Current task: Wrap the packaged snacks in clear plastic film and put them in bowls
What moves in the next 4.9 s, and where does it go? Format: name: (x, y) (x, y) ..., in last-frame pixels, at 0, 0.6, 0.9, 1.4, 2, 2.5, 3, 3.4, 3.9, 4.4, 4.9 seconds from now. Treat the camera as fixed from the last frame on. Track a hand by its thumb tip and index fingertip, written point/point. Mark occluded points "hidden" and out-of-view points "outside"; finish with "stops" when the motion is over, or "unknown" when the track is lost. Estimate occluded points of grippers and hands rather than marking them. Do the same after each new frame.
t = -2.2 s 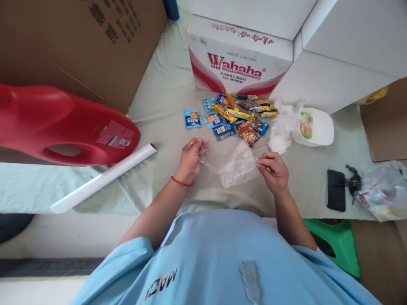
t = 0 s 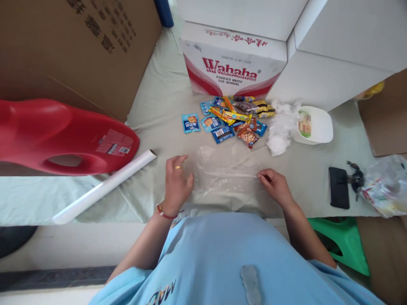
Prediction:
clear plastic film sheet: (224, 175) (237, 186) (226, 179) stops
bunch of yellow snack bars: (228, 113) (228, 113) (228, 113) (228, 113) (227, 111) (221, 102) (225, 169) (221, 170) (224, 172) (228, 174) (233, 167)
left hand: (197, 173)/(193, 162) (213, 188)/(214, 169) (205, 188)/(207, 170) (217, 169)/(221, 156) (216, 171)/(217, 157) (216, 171)/(217, 157) (212, 170)/(215, 154) (210, 171)/(216, 155) (212, 170)/(217, 156) (214, 168)/(214, 153) (214, 168)/(213, 153)
right hand: (259, 175)/(258, 178) (270, 173)/(266, 171) (238, 169)/(236, 156) (239, 176)/(234, 175) (237, 115)/(238, 111) (220, 117)/(228, 107) (236, 175)/(227, 162) (226, 175)/(222, 167) (226, 181)/(223, 164) (232, 180)/(230, 169) (234, 171)/(233, 163)

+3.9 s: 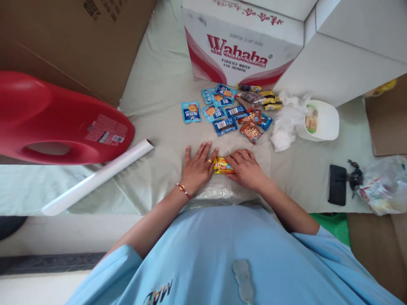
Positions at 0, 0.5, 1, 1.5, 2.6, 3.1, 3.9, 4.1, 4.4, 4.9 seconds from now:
clear plastic film sheet: (229, 175) (229, 175) (229, 175) (229, 175) (228, 174) (230, 168) (231, 159) (230, 158) (230, 157) (231, 164)
bunch of yellow snack bars: (226, 166) (230, 169) (235, 162) (238, 163) (233, 166) (233, 166) (237, 166) (237, 165) (237, 165) (229, 164)
left hand: (213, 164)/(218, 150) (215, 162)/(216, 146) (215, 162)/(215, 146) (215, 162)/(214, 146) (188, 197)/(201, 187) (195, 174)/(197, 174) (232, 176)/(242, 168) (232, 171)/(241, 163) (231, 171)/(240, 165) (203, 163)/(206, 160)
right hand: (227, 175)/(225, 158) (233, 175)/(231, 163) (236, 165)/(235, 157) (239, 170)/(238, 159) (252, 194)/(250, 191) (261, 182)/(258, 182) (236, 139)/(233, 128) (235, 138)/(235, 133) (239, 150)/(238, 152) (239, 171)/(230, 171)

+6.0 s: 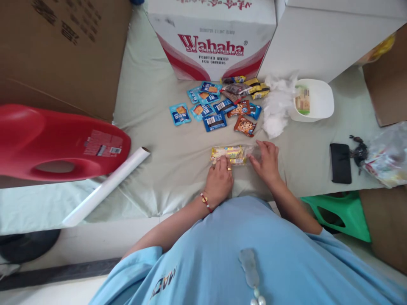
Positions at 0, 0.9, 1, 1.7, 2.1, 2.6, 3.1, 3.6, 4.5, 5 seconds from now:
clear plastic film sheet: (234, 155) (226, 151) (226, 151) (219, 146) (221, 158) (344, 84) (325, 94) (309, 103) stops
bunch of yellow snack bars: (229, 155) (226, 151) (226, 151) (219, 146) (221, 158) (344, 84) (325, 94) (309, 103) stops
clear plastic film sheet: hidden hidden hidden hidden hidden hidden hidden hidden (235, 166) (226, 156)
left hand: (228, 173)/(229, 157) (225, 173)/(230, 158) (224, 175)/(229, 158) (209, 161)/(203, 151) (227, 161)/(219, 155) (204, 171)/(200, 167) (204, 173)/(205, 171) (204, 173)/(205, 171) (231, 162)/(225, 145) (223, 158)/(219, 156)
right hand: (249, 155)/(251, 145) (229, 159)/(220, 154) (228, 163)/(220, 154) (226, 154)/(220, 148) (225, 163)/(223, 152) (360, 78)/(355, 80) unknown

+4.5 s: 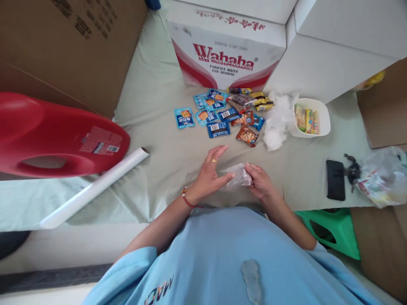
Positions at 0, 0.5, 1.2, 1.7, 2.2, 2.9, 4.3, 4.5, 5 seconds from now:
clear plastic film sheet: (237, 175) (229, 164) (229, 171) (226, 168) (229, 163) (231, 176) (248, 165) (226, 159) (221, 161)
left hand: (233, 171)/(228, 153) (226, 166)/(221, 163) (228, 174)/(226, 177) (210, 163)/(207, 167) (217, 171)/(216, 171) (221, 175)/(216, 179) (232, 174)/(227, 174) (224, 163)/(213, 166) (204, 157)/(201, 163)
right hand: (245, 163)/(245, 173) (237, 176)/(234, 172) (235, 170)/(235, 171) (251, 167)/(251, 168) (221, 175)/(219, 177) (242, 165)/(240, 169) (272, 155)/(273, 153) (264, 155)/(261, 157) (234, 168)/(237, 170)

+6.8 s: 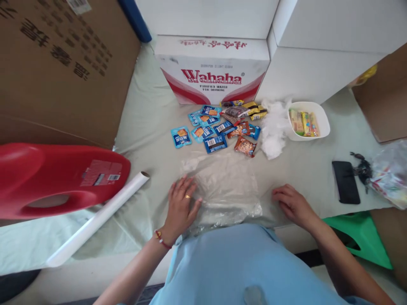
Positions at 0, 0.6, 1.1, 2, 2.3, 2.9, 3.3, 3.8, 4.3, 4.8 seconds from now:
clear plastic film sheet: (223, 191) (221, 196) (212, 198) (212, 198) (212, 198) (212, 198) (212, 198) (212, 198) (212, 198) (219, 195)
dark snack packet with white ends: (235, 112) (235, 112) (232, 111) (215, 183) (214, 185) (213, 185) (216, 184) (216, 184) hidden hidden
brown snack packet with red ends: (230, 118) (230, 118) (230, 118) (230, 118) (230, 118) (230, 118) (231, 115) (226, 150) (216, 183) (218, 184)
left hand: (199, 197)/(201, 185) (198, 179)/(195, 165) (199, 179)/(196, 164) (197, 178)/(197, 163) (198, 178)/(197, 163) (198, 178)/(196, 162) (198, 178)/(196, 163) (198, 178)/(196, 163) (193, 179)/(191, 163) (190, 230)/(196, 226)
right hand: (279, 199)/(270, 201) (255, 185)/(247, 178) (241, 114)/(235, 106) (233, 191)/(218, 189) (218, 194)/(206, 184) (217, 196)/(207, 186) (229, 115)/(237, 110) (226, 157)/(224, 144) (223, 194)/(216, 182) (249, 212)/(246, 213)

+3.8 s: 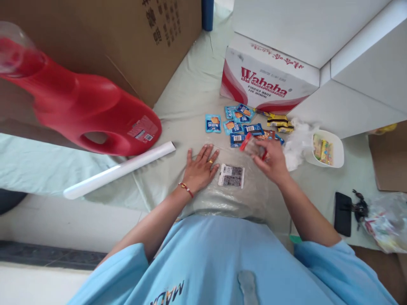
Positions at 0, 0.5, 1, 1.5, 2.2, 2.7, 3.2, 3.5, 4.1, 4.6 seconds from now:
clear plastic film sheet: (228, 186) (228, 186) (230, 186) (228, 172) (230, 169) (229, 170) (231, 174) (231, 176) (246, 175) (245, 177)
brown snack packet with red ends: (254, 148) (232, 175) (233, 176) (233, 176) (238, 176) (237, 176) (231, 174) (231, 178) (236, 174) (237, 175)
left hand: (218, 165)/(218, 151) (214, 164)/(215, 150) (198, 208)/(204, 207) (197, 155)/(197, 152) (233, 180)/(239, 176) (233, 180)/(241, 177) (214, 188)/(224, 189) (205, 165)/(202, 159) (239, 184)/(245, 180) (235, 185)/(244, 180)
right hand: (252, 154)/(253, 143) (235, 186)/(233, 174) (254, 210)/(251, 210) (259, 169)/(257, 167) (232, 150)/(231, 143) (232, 154)/(232, 150) (237, 185)/(224, 178) (236, 188)/(223, 181) (236, 193)/(228, 186) (272, 177)/(270, 174)

